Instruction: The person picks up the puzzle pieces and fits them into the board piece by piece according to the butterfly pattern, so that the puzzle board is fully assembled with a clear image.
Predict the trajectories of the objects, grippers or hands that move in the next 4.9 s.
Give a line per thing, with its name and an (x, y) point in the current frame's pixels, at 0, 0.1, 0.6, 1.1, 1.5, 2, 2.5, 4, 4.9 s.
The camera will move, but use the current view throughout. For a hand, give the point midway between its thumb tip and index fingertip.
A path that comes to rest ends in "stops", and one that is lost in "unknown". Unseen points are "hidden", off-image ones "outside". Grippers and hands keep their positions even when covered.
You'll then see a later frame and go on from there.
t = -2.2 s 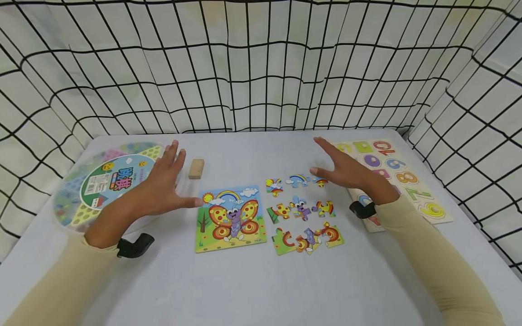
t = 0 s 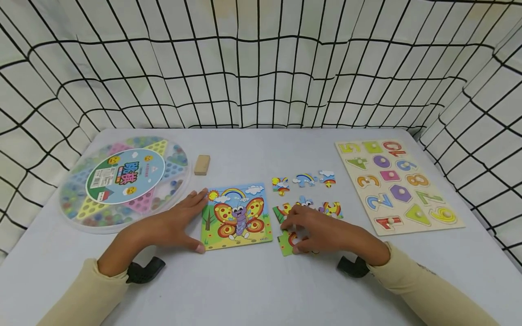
green corner puzzle piece with red wing: (288, 244) (287, 244) (289, 246) (272, 236) (255, 236) (234, 232) (223, 227) (216, 235) (215, 234)
right hand: (276, 240) (276, 238) (277, 233) (262, 225) (244, 224) (225, 219) (214, 215) (206, 223) (217, 211)

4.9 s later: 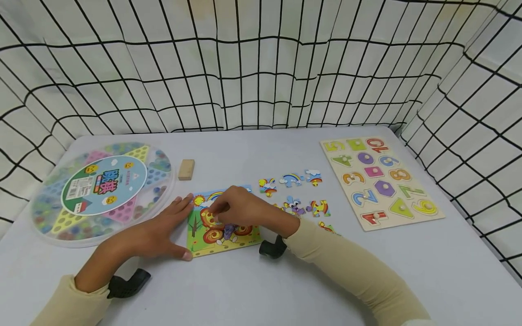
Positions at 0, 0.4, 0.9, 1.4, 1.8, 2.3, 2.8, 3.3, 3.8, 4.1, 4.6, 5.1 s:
puzzle piece with purple butterfly belly: (300, 241) (300, 241) (300, 241) (300, 241) (300, 241) (300, 241) (299, 241) (299, 241) (301, 239) (297, 238) (280, 234) (263, 231)
right hand: (203, 216) (219, 213) (241, 205) (260, 210) (271, 214) (286, 232) (291, 240) (290, 239) (293, 238) (290, 235) (274, 232) (256, 228)

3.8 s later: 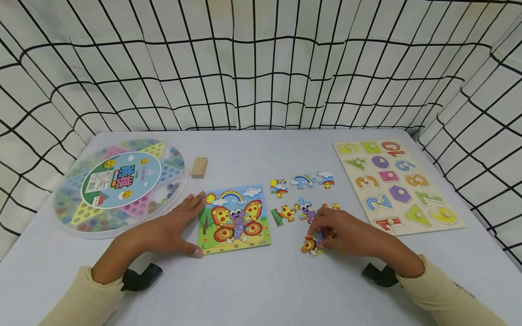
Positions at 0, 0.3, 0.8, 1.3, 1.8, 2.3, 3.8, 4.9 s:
puzzle piece with purple butterfly belly: (313, 243) (309, 242) (293, 236) (275, 232) (255, 231) (238, 230) (232, 234) (232, 236)
right hand: (303, 241) (300, 237) (285, 233) (267, 229) (248, 226) (234, 225) (221, 227) (220, 230)

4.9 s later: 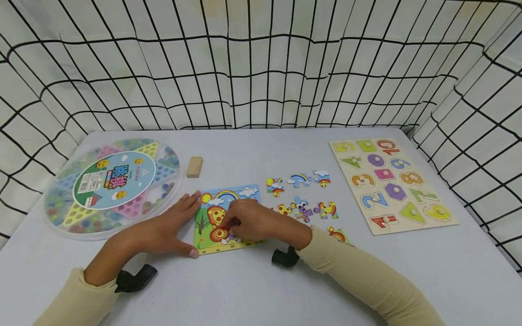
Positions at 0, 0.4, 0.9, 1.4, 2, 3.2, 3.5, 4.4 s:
right hand: (216, 230) (220, 220) (241, 216) (265, 211) (301, 223) (319, 236) (321, 237) (326, 227)

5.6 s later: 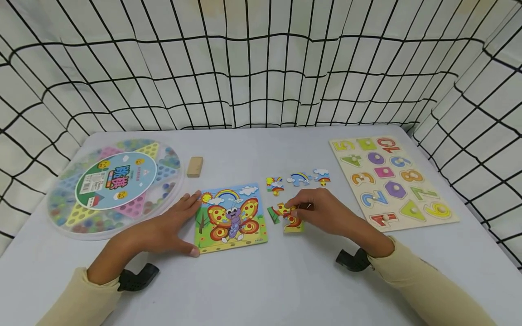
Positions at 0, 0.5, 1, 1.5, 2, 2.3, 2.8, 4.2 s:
corner puzzle piece with red and orange wing: (293, 223) (272, 225) (255, 224) (250, 226) (250, 227) (250, 230) stops
right hand: (279, 211) (258, 212) (243, 216) (237, 217) (236, 217) (237, 219) (239, 220) (253, 207)

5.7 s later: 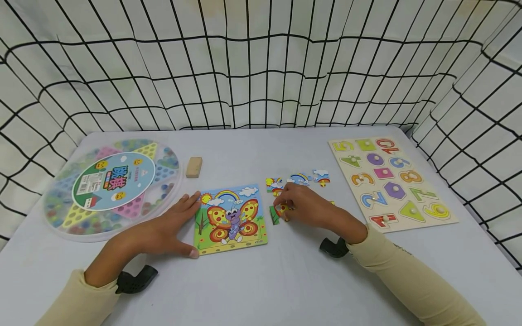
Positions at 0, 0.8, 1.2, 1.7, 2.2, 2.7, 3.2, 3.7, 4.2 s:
puzzle piece with tree and yellow wing: (279, 214) (272, 207) (256, 210) (238, 212) (218, 215) (210, 217) stops
right hand: (269, 210) (262, 201) (246, 204) (228, 204) (213, 209) (201, 209) (201, 210) (201, 212) (201, 207)

